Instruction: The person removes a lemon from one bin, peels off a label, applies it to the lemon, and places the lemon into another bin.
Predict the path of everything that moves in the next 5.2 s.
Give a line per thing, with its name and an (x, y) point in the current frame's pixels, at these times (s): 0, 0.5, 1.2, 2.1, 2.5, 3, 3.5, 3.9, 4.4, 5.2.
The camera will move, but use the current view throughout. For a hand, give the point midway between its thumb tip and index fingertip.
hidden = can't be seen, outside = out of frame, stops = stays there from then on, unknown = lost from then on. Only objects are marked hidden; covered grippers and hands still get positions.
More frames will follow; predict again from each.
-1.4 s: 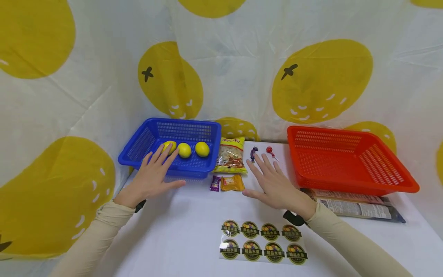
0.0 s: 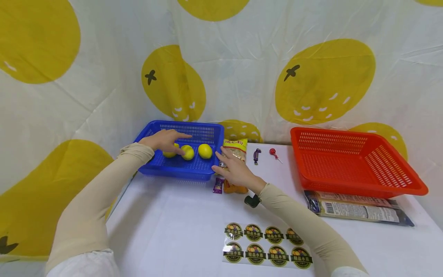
yellow lemon: (187, 152) (187, 152) (189, 154) (191, 153) (192, 152) (196, 152) (216, 159) (243, 179) (265, 190) (263, 193)
left hand: (192, 146) (193, 150) (193, 154) (195, 154) (195, 154) (200, 154) (220, 161) (250, 182) (270, 193) (269, 195)

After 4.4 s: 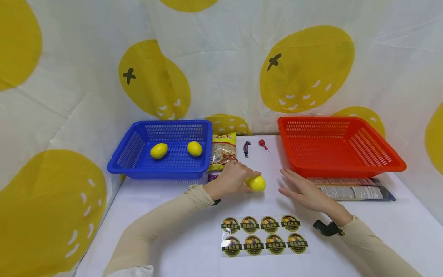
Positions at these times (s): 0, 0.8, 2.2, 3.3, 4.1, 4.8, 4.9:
left hand: (261, 185) (261, 187) (255, 182) (245, 186) (246, 219) (253, 223) (253, 223)
right hand: (285, 181) (278, 182) (266, 186) (274, 187) (265, 221) stops

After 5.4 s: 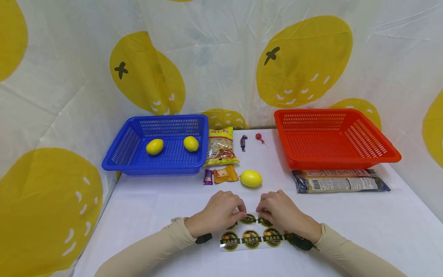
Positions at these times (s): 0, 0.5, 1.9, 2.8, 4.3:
round black and gold sticker: (248, 219) (245, 211) (246, 201) (251, 173) (252, 176)
left hand: (250, 217) (246, 210) (247, 199) (252, 170) (253, 173)
right hand: (262, 215) (264, 209) (254, 178) stops

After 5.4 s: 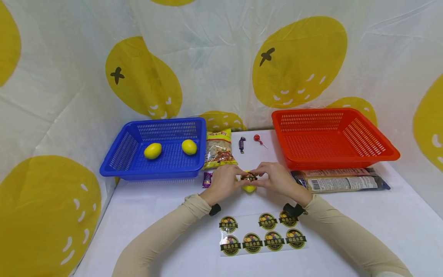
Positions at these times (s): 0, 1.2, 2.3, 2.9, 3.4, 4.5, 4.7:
yellow lemon: (249, 182) (249, 182) (251, 180) (287, 169) (316, 137) (309, 134) (309, 135)
round black and gold sticker: (250, 178) (249, 178) (252, 177) (288, 166) (317, 133) (309, 131) (310, 132)
left hand: (254, 179) (251, 179) (250, 171) (265, 161) (285, 152) (296, 152) (296, 152)
right hand: (255, 180) (258, 179) (253, 182) (291, 171) (320, 138) (313, 135) (312, 136)

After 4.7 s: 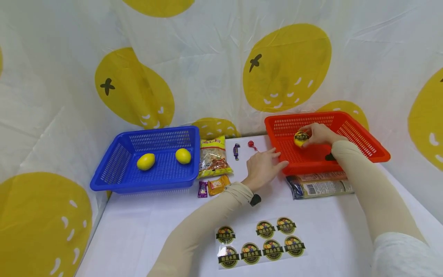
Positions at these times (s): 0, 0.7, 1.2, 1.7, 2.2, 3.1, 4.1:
left hand: (290, 156) (289, 155) (290, 156) (289, 155) (289, 153) (205, 127) (188, 152)
right hand: (305, 139) (305, 141) (305, 140) (308, 131) (296, 124) (235, 151) (199, 162)

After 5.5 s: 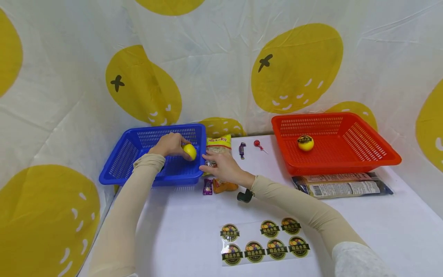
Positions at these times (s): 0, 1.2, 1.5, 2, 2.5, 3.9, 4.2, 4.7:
yellow lemon: (189, 152) (205, 151) (225, 162) (246, 175) (250, 178) stops
left hand: (195, 152) (212, 151) (232, 162) (253, 175) (258, 178) (249, 180) stops
right hand: (205, 161) (238, 171) (251, 171) (263, 176) (264, 176) (259, 177) (258, 176) (269, 179)

